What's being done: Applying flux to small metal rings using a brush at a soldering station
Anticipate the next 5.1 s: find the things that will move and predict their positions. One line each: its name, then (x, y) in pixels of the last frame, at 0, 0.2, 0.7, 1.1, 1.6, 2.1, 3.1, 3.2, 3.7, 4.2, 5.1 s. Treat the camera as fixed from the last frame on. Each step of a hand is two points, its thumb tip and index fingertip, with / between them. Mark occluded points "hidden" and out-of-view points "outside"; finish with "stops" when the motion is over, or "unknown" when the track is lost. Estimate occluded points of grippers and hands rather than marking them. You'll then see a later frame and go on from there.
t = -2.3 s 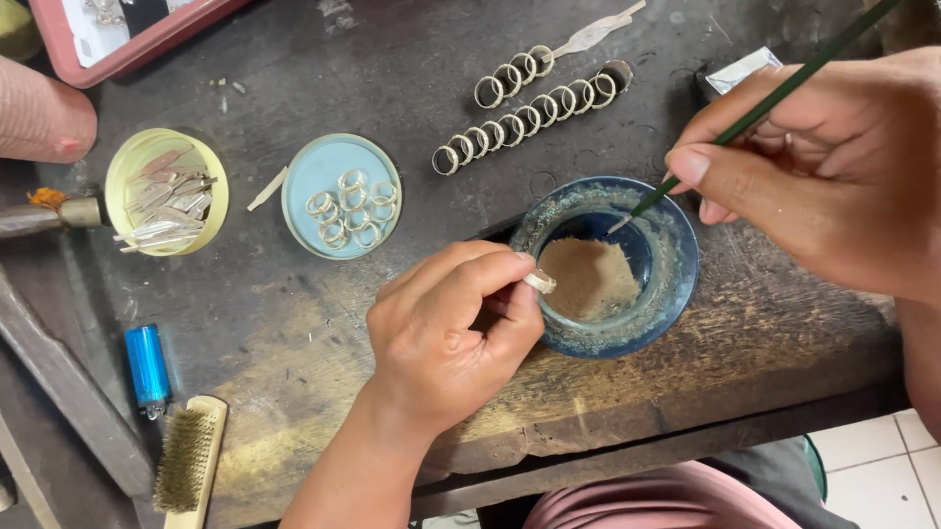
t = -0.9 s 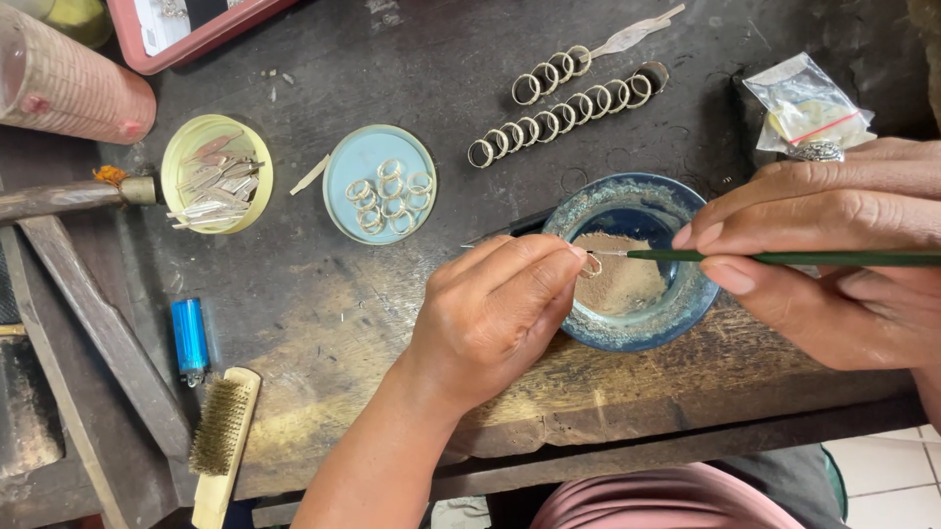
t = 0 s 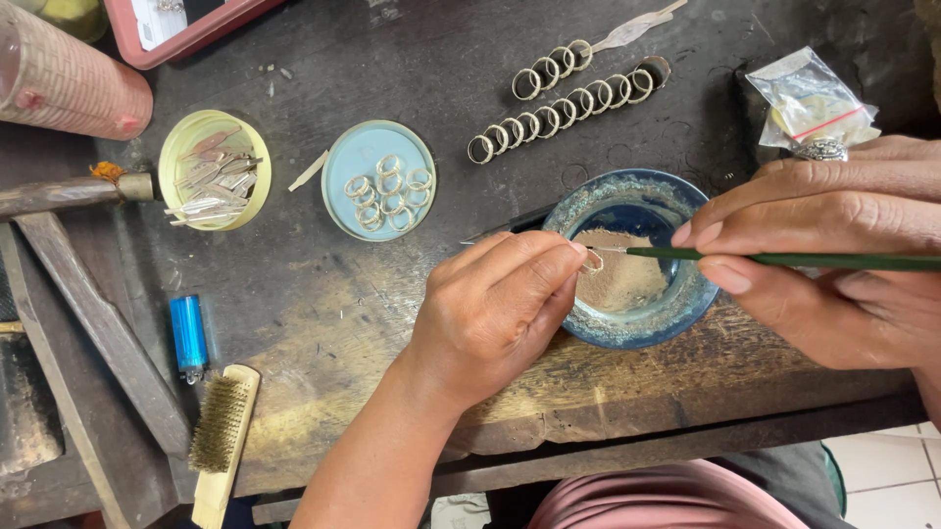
small silver ring: (591, 260) (592, 261) (592, 258) (579, 245) (552, 281) (547, 314) (564, 376) (565, 385) (586, 409) (642, 439) (727, 507)
thin green paintbrush: (787, 259) (792, 259) (811, 230) outside (890, 173) (800, 242) (881, 361) outside (818, 402) (750, 398) (844, 463)
left hand: (576, 269)/(579, 256) (577, 269)/(580, 256) (577, 260)/(582, 255) (571, 251)/(572, 247) (559, 297)/(547, 287) (548, 330)/(537, 320) (567, 400)/(557, 395) (568, 411)/(555, 407) (593, 437)/(576, 423) (661, 489)/(632, 494) (641, 524)/(644, 475)
right hand: (710, 260)/(698, 229) (713, 260)/(702, 229) (758, 230)/(755, 213) (781, 209)/(788, 207) (787, 168)/(783, 202) (760, 261)/(754, 261) (790, 356)/(785, 337) outside (775, 437)/(704, 416) (685, 428)/(657, 415) (722, 497)/(709, 485)

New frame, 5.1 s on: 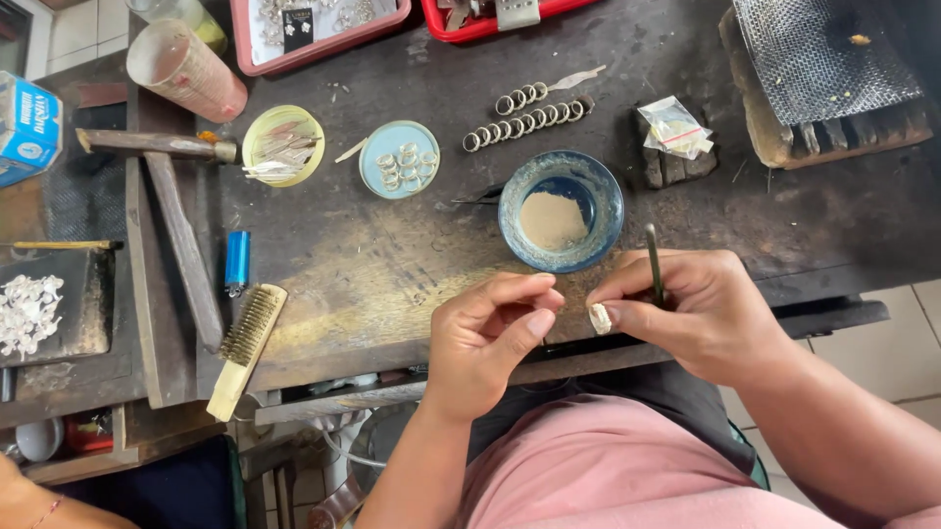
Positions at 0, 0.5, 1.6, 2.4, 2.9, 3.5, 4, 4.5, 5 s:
small silver ring: (600, 317) (592, 330) (534, 187) (509, 175) (516, 184) (516, 188) (519, 190) (519, 203) (521, 204)
thin green paintbrush: (656, 279) (642, 306) (758, 126) (679, 183) (673, 141) (665, 87) (650, 93) (641, 98) (642, 102)
left hand: (548, 318)/(550, 286) (584, 335)/(581, 288) (526, 192)/(530, 178) (505, 179)/(505, 168) (504, 189)/(508, 177) (509, 194)/(510, 181) (512, 193)/(514, 181) (515, 206)/(517, 194) (516, 207)/(520, 197)
right hand: (596, 310)/(591, 307) (595, 318)/(585, 311) (722, 139)/(668, 144) (631, 200)/(626, 198) unknown

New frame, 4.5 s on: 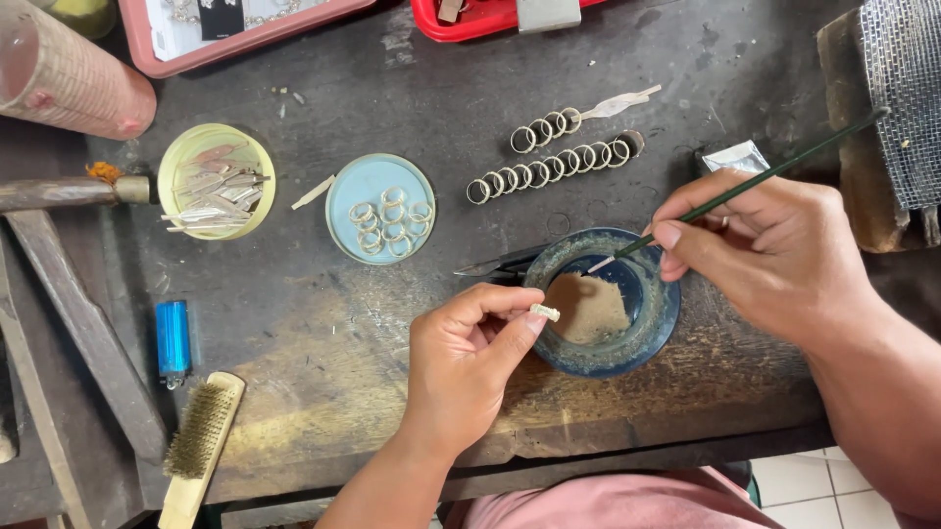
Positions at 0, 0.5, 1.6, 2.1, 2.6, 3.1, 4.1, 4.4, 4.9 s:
small silver ring: (545, 312) (547, 311) (544, 311) (530, 308) (526, 303) (511, 295) (526, 297) (531, 298) (545, 310)
thin green paintbrush: (735, 191) (734, 193) (762, 292) (737, 330) (737, 324) (730, 321) (737, 314) (741, 321) (743, 340)
left hand: (541, 316)/(542, 296) (541, 315)/(545, 299) (539, 315)/(547, 299) (531, 309)/(536, 303) (526, 307)/(527, 307) (513, 297)/(521, 307) (526, 306)/(515, 308) (530, 305)/(522, 306) (541, 318)/(535, 306)
right hand: (657, 225)/(654, 223) (651, 226)/(648, 226) (688, 301)/(690, 280) (670, 328)/(671, 309) (670, 325)/(676, 307) (665, 327)/(670, 304) (692, 322)/(698, 299) (692, 323)/(695, 299) (702, 337)/(706, 318)

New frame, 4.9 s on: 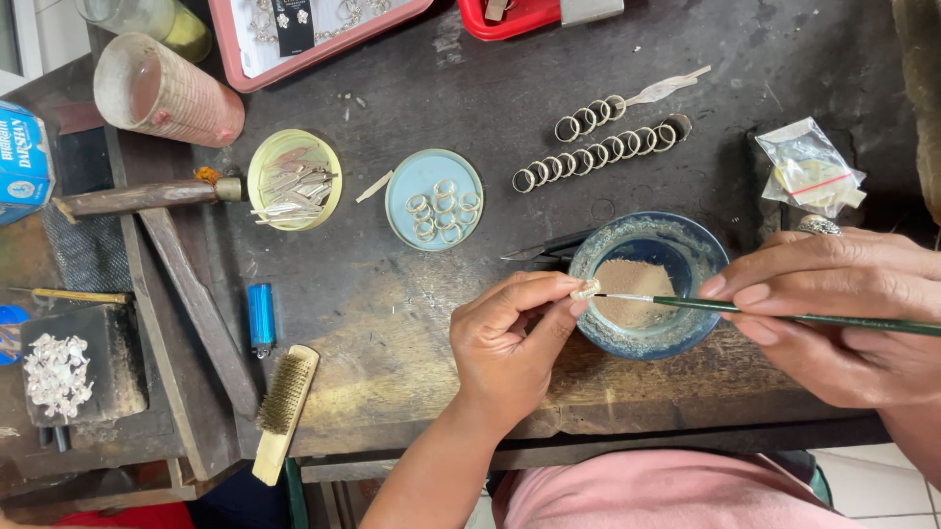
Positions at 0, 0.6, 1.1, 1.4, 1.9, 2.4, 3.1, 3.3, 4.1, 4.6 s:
thin green paintbrush: (782, 316) (777, 325) (799, 236) (809, 179) (795, 188) (764, 236) (748, 321) (751, 320) (750, 329) (750, 330)
right hand: (741, 314)/(744, 295) (723, 315)/(731, 301) (741, 247)/(721, 246) (714, 217)/(710, 218) (708, 222)/(699, 223) (711, 244)/(701, 241) (696, 316)/(692, 296) stops

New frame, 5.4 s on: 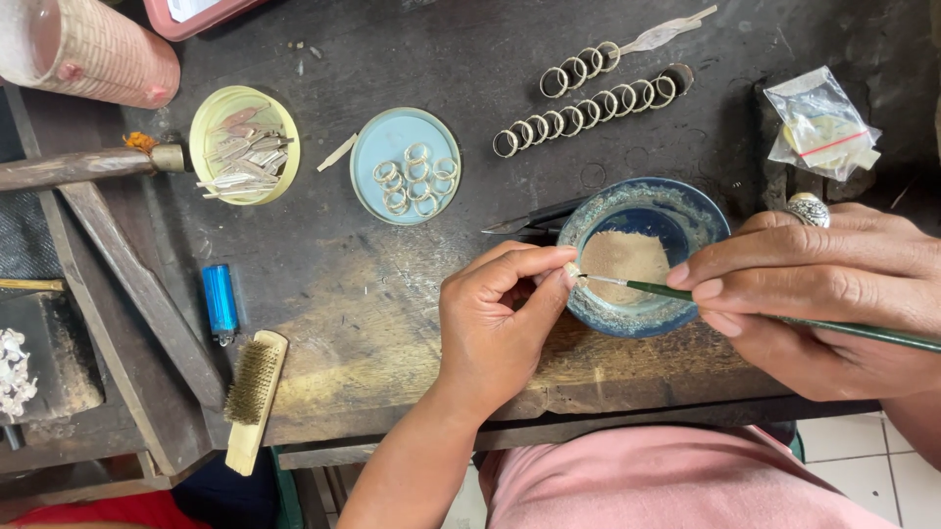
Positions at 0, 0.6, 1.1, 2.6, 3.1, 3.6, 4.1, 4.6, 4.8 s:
thin green paintbrush: (767, 313) (771, 321) (767, 321) (905, 236) (875, 201) (779, 177) (798, 184) outside (853, 282)
left hand: (568, 272)/(575, 255) (567, 269)/(574, 256) (570, 272)/(576, 255) (580, 279)/(581, 274) (573, 272)/(573, 272) (559, 269)/(556, 266) (561, 272)/(561, 268) (570, 276)/(580, 275) (577, 260)/(587, 260)
right hand: (703, 296)/(702, 280) (701, 302)/(708, 295) (701, 304)/(705, 293) (766, 260)/(753, 249) (766, 226)/(771, 229) (709, 229)/(726, 221) (709, 251)/(728, 245) (931, 188)/(902, 148) (754, 275)/(755, 268)

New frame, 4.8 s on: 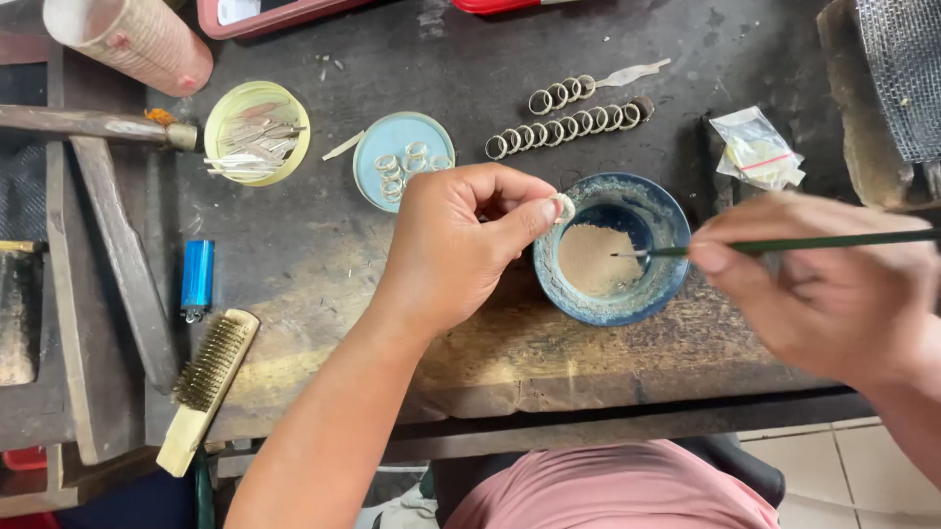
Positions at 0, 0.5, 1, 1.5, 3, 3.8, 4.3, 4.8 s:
small silver ring: (563, 209) (543, 211) (551, 217) (558, 233) (557, 240) stops
thin green paintbrush: (787, 244) (706, 159) (718, 133) (728, 115) (719, 217) (702, 224) (696, 228) (694, 232)
left hand: (554, 207)/(563, 209) (539, 210)/(539, 213) (546, 218)/(545, 220) (556, 234)/(550, 238) (559, 240)/(545, 252) stops
right hand: (706, 243)/(707, 239) (688, 155)/(682, 167) (674, 149)/(668, 146) (662, 142)/(663, 143) (676, 219)/(676, 206) (656, 221)/(656, 211) stops

